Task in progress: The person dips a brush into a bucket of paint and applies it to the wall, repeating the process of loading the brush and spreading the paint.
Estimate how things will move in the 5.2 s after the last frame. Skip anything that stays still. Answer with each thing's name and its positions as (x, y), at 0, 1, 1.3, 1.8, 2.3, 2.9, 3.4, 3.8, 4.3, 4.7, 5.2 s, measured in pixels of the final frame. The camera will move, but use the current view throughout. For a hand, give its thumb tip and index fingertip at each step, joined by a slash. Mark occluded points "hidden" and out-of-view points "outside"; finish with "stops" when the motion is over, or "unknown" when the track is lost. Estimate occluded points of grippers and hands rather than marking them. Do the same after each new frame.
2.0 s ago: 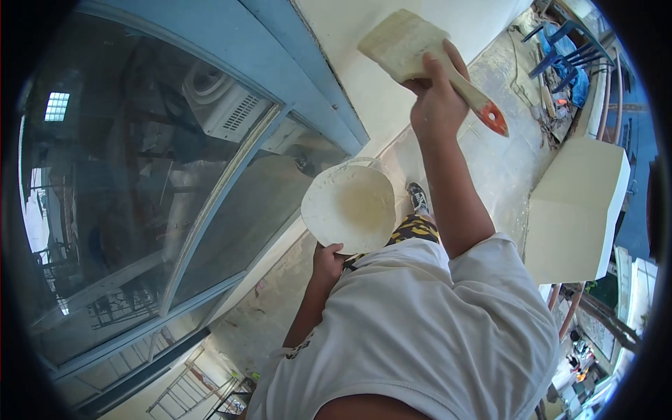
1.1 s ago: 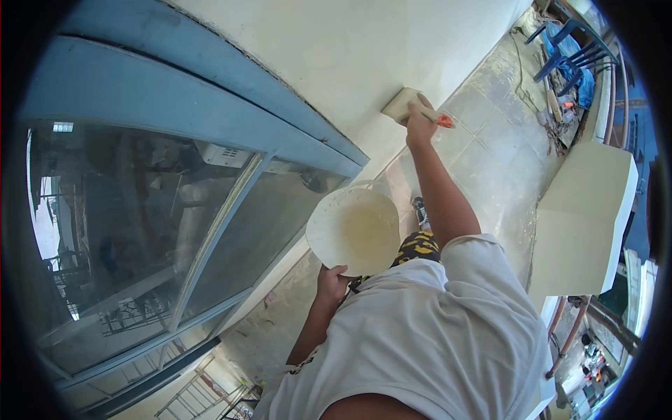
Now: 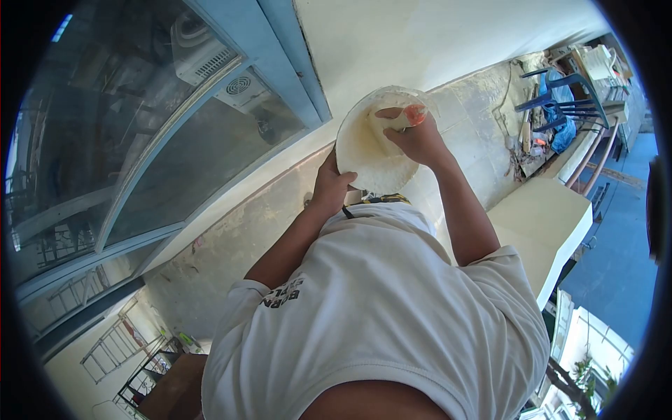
wide paintbrush with orange-tipped handle: (393, 124) (436, 131) (408, 124) (381, 130) (413, 135) (455, 112) (453, 116) (453, 99) (454, 96) (460, 76) (457, 46)
white paint bucket: (380, 142) (387, 136) (387, 139) (379, 146) (376, 139) (396, 112) (396, 117) (390, 114) (380, 118) (369, 133) (353, 139)
left hand: (355, 174)/(350, 145) (362, 171)/(357, 141) (360, 172)/(356, 140) (348, 184)/(344, 144) (351, 172)/(346, 139) (379, 143)/(372, 123) (387, 143)/(376, 127) (382, 144)/(368, 127) (366, 148)/(358, 131) (352, 164)/(346, 147) (339, 173)/(333, 154)
right hand: (390, 131)/(381, 114) (434, 130)/(432, 111) (404, 132)/(399, 115) (380, 137)/(374, 119) (406, 142)/(402, 122) (457, 115)/(456, 104) (452, 121)/(453, 108) (456, 102)/(453, 91) (464, 99)/(462, 89) (464, 77)/(466, 71) (459, 43)/(465, 41)

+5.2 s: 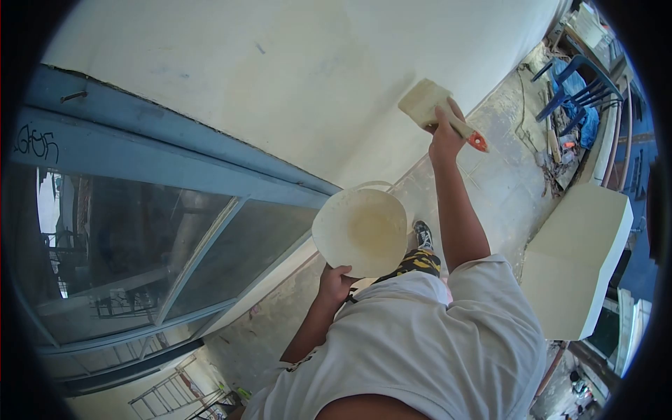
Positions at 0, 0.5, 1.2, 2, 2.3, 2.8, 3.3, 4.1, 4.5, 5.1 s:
wide paintbrush with orange-tipped handle: (437, 110) (448, 91) (429, 105) outside (425, 74) (430, 94) (437, 132) (394, 101) (470, 119) (443, 119)
white paint bucket: (360, 232) (367, 233) (366, 224) (369, 216) (372, 219) (366, 223) (360, 234) (356, 233) (365, 225) (382, 203)
left hand: (350, 268)/(346, 248) (357, 268)/(351, 250) (357, 262)/(349, 241) (361, 256)/(353, 235) (362, 256)/(355, 233) (355, 259)/(348, 237) (350, 269)/(348, 251) (344, 267)/(339, 247) (352, 259)/(350, 240) (379, 239)/(371, 224)
right hand: (436, 108)/(444, 99) (449, 91)/(458, 80) (429, 90)/(437, 81) outside (430, 67)/(438, 51) (424, 81)/(436, 70) (436, 124)/(443, 116) (392, 96)/(402, 83) (471, 117)/(479, 107) (441, 113)/(445, 107)

